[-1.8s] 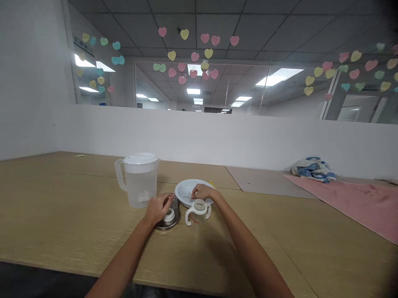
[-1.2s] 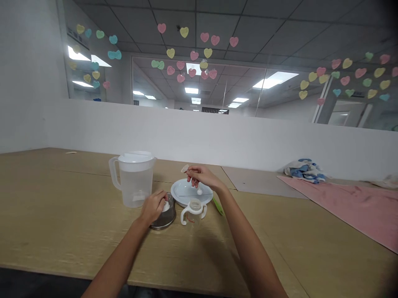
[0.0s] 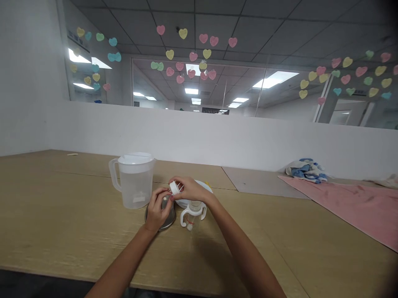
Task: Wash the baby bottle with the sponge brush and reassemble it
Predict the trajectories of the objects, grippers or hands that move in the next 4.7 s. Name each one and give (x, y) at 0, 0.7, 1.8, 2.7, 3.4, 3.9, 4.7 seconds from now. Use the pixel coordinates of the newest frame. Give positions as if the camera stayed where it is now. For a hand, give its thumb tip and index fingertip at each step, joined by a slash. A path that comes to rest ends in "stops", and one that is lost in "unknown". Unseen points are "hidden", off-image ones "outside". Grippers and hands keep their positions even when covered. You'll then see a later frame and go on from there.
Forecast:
white screw collar: (175, 188) (169, 200) (195, 204) stops
left hand: (169, 198)/(171, 194) (170, 200)/(172, 203) (194, 220)/(192, 194) (192, 218)/(190, 194) (191, 218)/(190, 200) (192, 218)/(189, 196) (166, 199)/(165, 191)
right hand: (171, 200)/(168, 185) (170, 207)/(174, 201) (192, 200)/(193, 203) (198, 199)/(191, 199) (194, 215)/(192, 218) (193, 205)/(196, 192) (190, 208)/(194, 199)

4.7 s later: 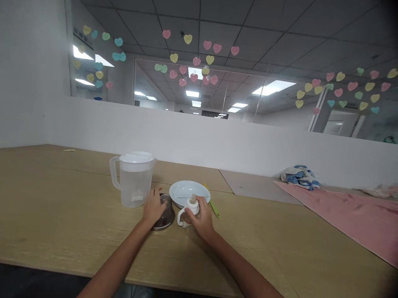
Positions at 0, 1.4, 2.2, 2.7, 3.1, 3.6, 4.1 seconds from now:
clear dome bottle cap: (164, 202) (192, 199) stops
left hand: (165, 199)/(163, 191) (195, 206)/(193, 193) stops
right hand: (189, 208)/(192, 200) (188, 204)/(194, 191) stops

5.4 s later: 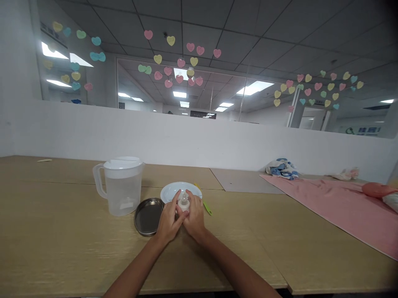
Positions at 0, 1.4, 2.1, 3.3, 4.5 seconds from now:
clear dome bottle cap: (183, 198) (191, 199) (199, 193) hidden hidden
left hand: (185, 211)/(179, 191) (186, 216)/(185, 199) (191, 218)/(189, 197) (187, 215)/(183, 201) (187, 216)/(181, 196)
right hand: (179, 206)/(185, 191) (188, 206)/(194, 191) (197, 197)/(203, 186) (192, 198)/(187, 194) (186, 206)/(183, 194)

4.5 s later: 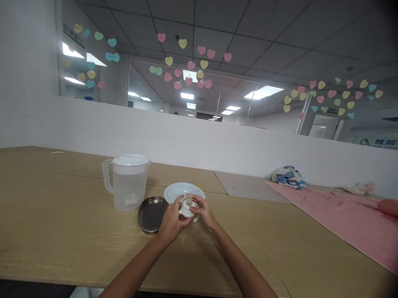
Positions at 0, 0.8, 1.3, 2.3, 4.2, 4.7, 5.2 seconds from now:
white screw collar: (188, 207) (203, 192) (211, 189) (198, 199) (202, 196) (189, 202) (189, 202)
bottle straw with white weight: hidden (196, 202) (198, 193) hidden hidden hidden hidden
translucent lidded pitcher: (130, 182) (130, 182) (130, 182) (130, 182) hidden hidden (147, 176)
clear silicone nipple: (188, 200) (205, 187) (217, 189) (198, 194) hidden hidden hidden
right hand: (190, 207)/(187, 195) (199, 193)/(203, 185) (208, 191)/(214, 187) (195, 202)/(195, 192) (202, 199)/(200, 190) (198, 199)/(195, 198) (200, 199)/(197, 199)

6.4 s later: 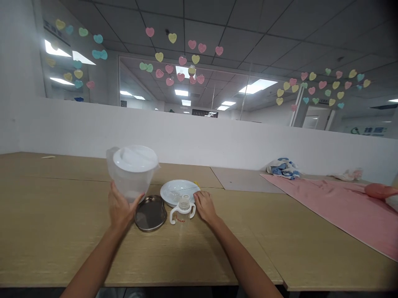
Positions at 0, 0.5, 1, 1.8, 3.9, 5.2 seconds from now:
yellow sponge brush with green handle: (197, 185) (197, 185) (201, 190) (210, 189) (185, 189) (185, 193)
right hand: (196, 194)/(194, 199) (196, 195)/(194, 197) (206, 202)/(203, 195) (210, 195)/(212, 191) (205, 197)/(196, 193) (203, 197)/(197, 191)

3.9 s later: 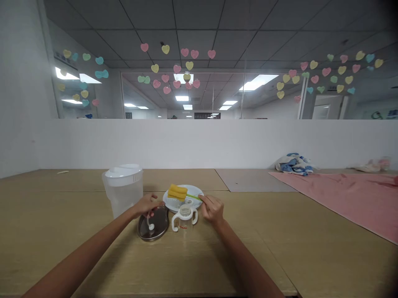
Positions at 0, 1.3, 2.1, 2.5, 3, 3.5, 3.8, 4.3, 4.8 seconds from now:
yellow sponge brush with green handle: (185, 195) (186, 199) (200, 185) (199, 185) (196, 189) (196, 185) (197, 186) (193, 187) (203, 184)
clear silicone nipple: hidden hidden hidden hidden (179, 193) (175, 186) (175, 184) (174, 187) hidden
left hand: (166, 202)/(159, 199) (175, 181)/(179, 183) (159, 213)/(161, 198) (177, 196)/(181, 190) (179, 195)/(179, 194) (174, 190)/(173, 189) (176, 188)/(173, 188) (176, 190)/(173, 192) (155, 220)/(164, 210)
right hand: (206, 202)/(197, 198) (204, 202)/(198, 196) (214, 195)/(209, 193) (212, 196)/(208, 194) (207, 196)/(205, 196) (204, 195)/(203, 192) (204, 194)/(203, 195) (204, 195)/(204, 197) (210, 192)/(211, 196)

